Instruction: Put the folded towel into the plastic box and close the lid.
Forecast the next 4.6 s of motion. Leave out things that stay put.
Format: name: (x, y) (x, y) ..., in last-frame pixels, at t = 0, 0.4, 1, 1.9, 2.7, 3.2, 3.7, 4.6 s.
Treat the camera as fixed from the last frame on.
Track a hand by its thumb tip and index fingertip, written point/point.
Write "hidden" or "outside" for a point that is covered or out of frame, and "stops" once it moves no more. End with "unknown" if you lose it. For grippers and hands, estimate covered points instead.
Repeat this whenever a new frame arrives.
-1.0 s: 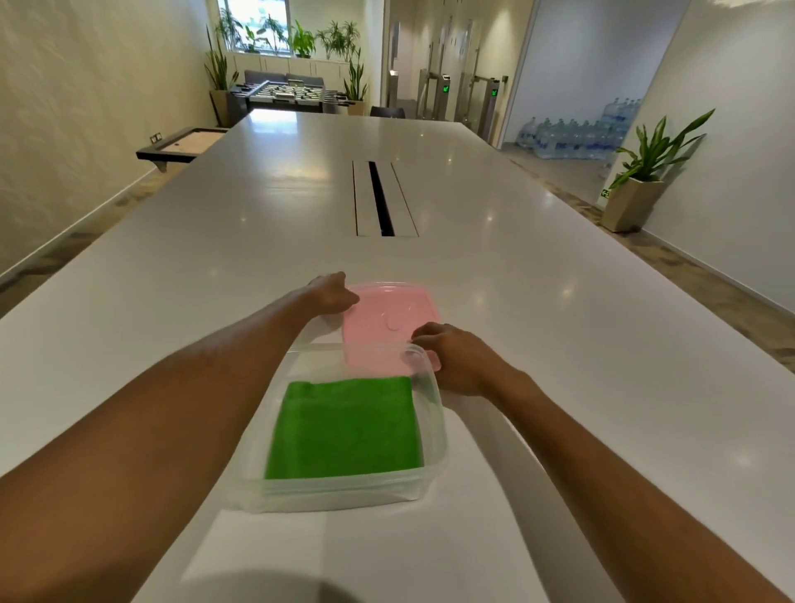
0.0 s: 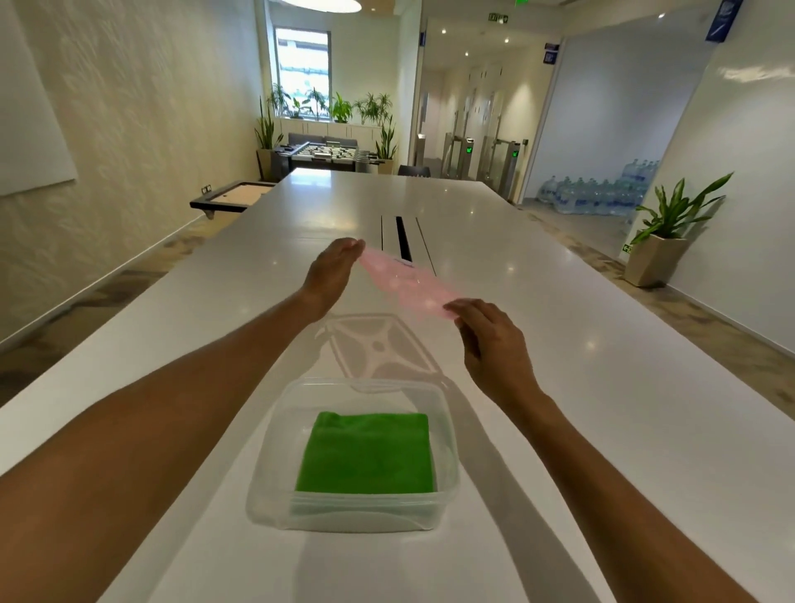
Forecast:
pink plastic lid: (407, 283) (394, 287) (361, 430) (359, 424) (371, 419) (369, 422) (370, 425) (341, 359)
clear plastic box: (356, 458) (356, 458) (356, 458) (356, 458) (356, 458) (356, 458) (368, 463) (342, 396)
left hand: (358, 244)/(360, 246) (313, 235)/(320, 223) (296, 379)/(302, 374) (288, 378)/(302, 377) (287, 376)/(304, 382) (290, 405)/(283, 403) (267, 414)/(273, 419) (259, 337)/(260, 337)
right hand: (463, 321)/(449, 305) (488, 292)/(502, 245) (438, 416)/(452, 400) (451, 407)/(449, 425) (426, 367)/(419, 377) (429, 366)/(418, 386) (452, 367)/(431, 389) (410, 358)/(402, 360)

